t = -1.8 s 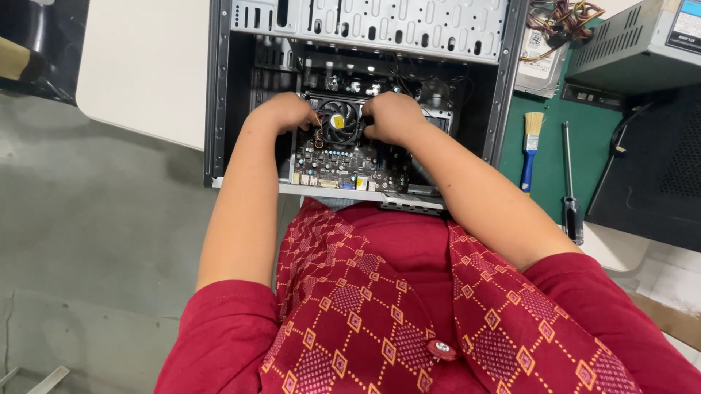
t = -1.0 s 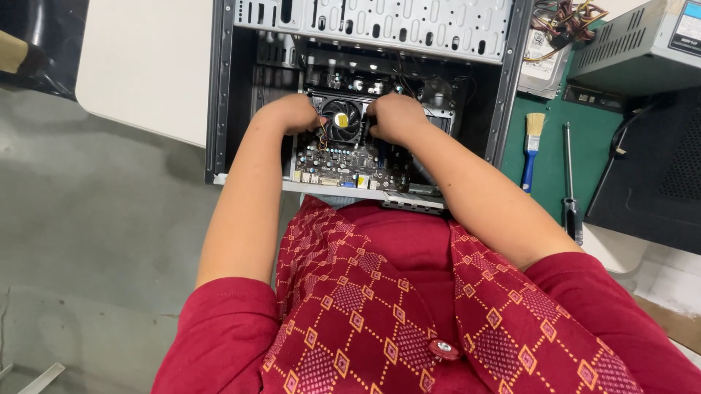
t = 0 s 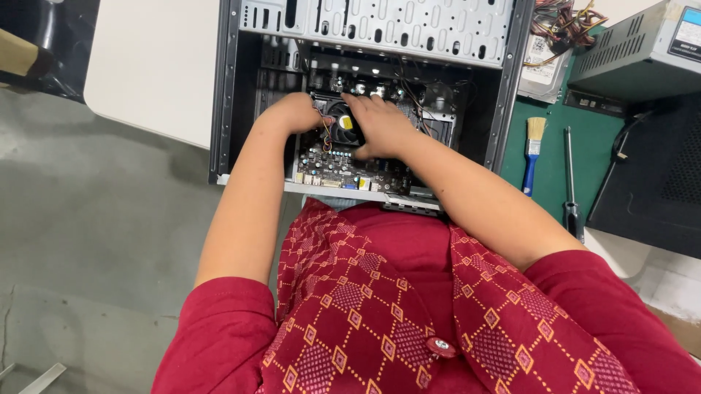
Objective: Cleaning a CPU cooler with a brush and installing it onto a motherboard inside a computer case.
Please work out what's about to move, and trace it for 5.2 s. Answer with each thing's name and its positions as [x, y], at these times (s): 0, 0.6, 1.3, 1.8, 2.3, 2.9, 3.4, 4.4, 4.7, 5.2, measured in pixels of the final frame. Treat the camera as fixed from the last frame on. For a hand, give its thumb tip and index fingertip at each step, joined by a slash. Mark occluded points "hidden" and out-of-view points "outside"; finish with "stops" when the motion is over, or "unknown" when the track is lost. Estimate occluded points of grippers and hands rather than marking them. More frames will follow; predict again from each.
black CPU cooler fan with yellow sticker: [345, 123] [342, 121] [344, 119] [345, 116] [347, 108] [349, 101] [347, 108] [345, 121] [344, 123] [347, 126]
left hand: [334, 128]/[314, 126] [319, 120]/[313, 126] [321, 112]/[316, 120] [322, 111]/[319, 114] [329, 100]/[312, 111] [332, 99]/[319, 102] [324, 98]/[314, 103] [328, 113]/[319, 113] [327, 103]/[324, 107] [320, 123]/[319, 120]
right hand: [358, 154]/[346, 96] [354, 147]/[345, 96] [356, 144]/[347, 95] [356, 141]/[351, 93] [353, 136]/[355, 87] [368, 99]/[365, 99] [368, 116]/[364, 109] [367, 143]/[371, 131] [379, 143]/[372, 130] [378, 141]/[374, 131]

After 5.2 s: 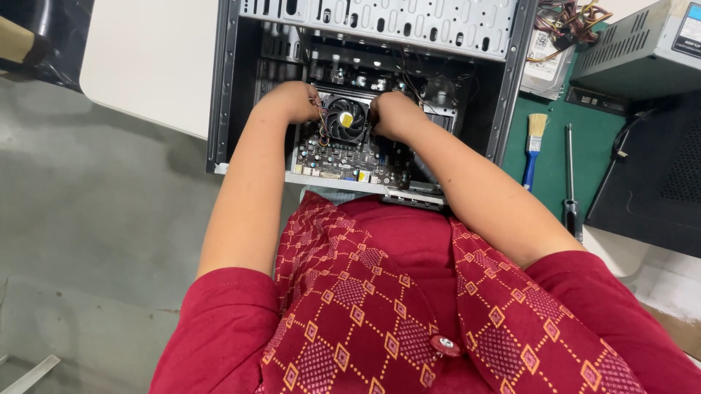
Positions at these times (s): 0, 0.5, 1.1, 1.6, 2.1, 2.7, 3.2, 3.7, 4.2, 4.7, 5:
right hand: [377, 134]/[374, 125] [377, 135]/[378, 131] [380, 132]/[380, 126] [378, 126]/[376, 131] [378, 123]/[375, 132] [375, 128]/[375, 135] [367, 136]/[374, 138] [346, 142]/[379, 131] [352, 141]/[342, 93] [345, 137]/[350, 90] [376, 118]/[379, 125]

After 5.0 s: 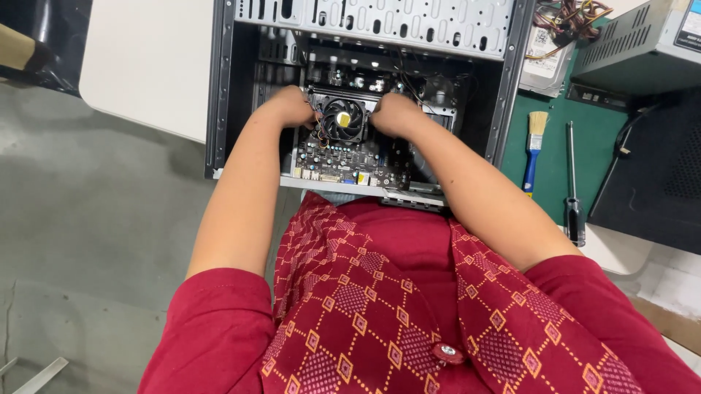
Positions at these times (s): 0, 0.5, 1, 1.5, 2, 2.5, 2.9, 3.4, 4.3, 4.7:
right hand: [374, 120]/[376, 127] [367, 140]/[371, 133] [360, 128]/[374, 136] [364, 141]/[374, 129] [360, 134]/[378, 140] [356, 131]/[378, 135] [357, 141]/[376, 137] [357, 146]/[376, 139] [365, 143]/[378, 133] [367, 116]/[372, 117]

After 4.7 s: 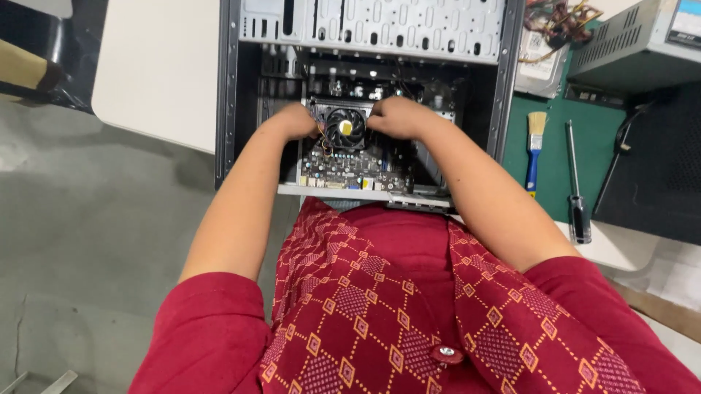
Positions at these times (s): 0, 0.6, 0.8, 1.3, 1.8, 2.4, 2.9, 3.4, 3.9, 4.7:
left hand: [319, 129]/[312, 135] [324, 133]/[312, 134] [325, 132]/[310, 131] [322, 133]/[306, 131] [323, 130]/[312, 124] [324, 133]/[321, 128] [325, 130]/[310, 126] stops
right hand: [368, 121]/[373, 122] [369, 136]/[368, 123] [368, 142]/[370, 126] [372, 142]/[370, 129] [371, 143]/[369, 129] [373, 142]/[371, 130] [371, 137]/[370, 127] stops

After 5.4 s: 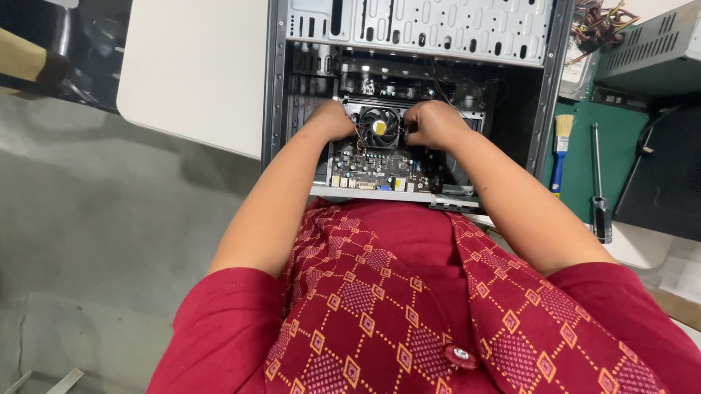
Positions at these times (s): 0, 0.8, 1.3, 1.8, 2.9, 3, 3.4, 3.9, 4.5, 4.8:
left hand: [352, 133]/[345, 129] [359, 148]/[369, 112] [360, 148]/[372, 112] [373, 118]/[369, 104] [375, 129]/[346, 127] [374, 128]/[346, 127] [371, 129]/[346, 128] [373, 128]/[347, 127] stops
right hand: [405, 139]/[410, 132] [403, 143]/[408, 135] [407, 140]/[409, 133] [408, 123]/[409, 132] [404, 146]/[405, 144] [404, 143]/[407, 141] [405, 143]/[405, 134] [397, 139]/[407, 143] [401, 152]/[408, 145] [397, 146]/[410, 143]

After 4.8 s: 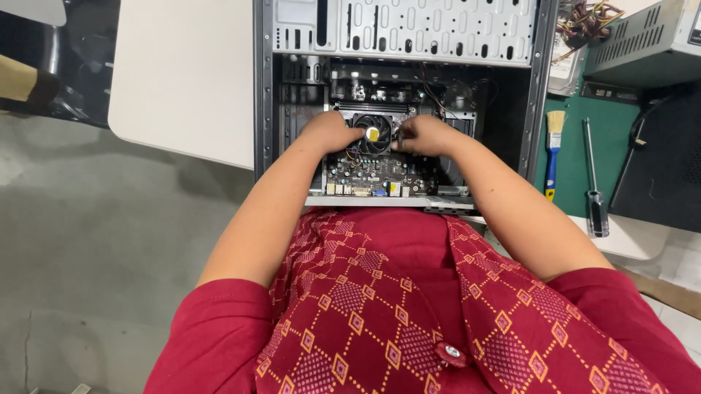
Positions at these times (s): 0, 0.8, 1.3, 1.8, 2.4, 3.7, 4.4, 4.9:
left hand: [369, 134]/[341, 133] [369, 150]/[339, 134] [372, 158]/[341, 129] [371, 156]/[343, 127] [363, 118]/[338, 129] [322, 130]/[318, 129] [307, 135]/[307, 133] [316, 128]/[313, 124]
right hand: [391, 148]/[404, 144] [388, 144]/[402, 144] [388, 147]/[390, 115] [391, 135]/[392, 121] [396, 140]/[404, 142] stops

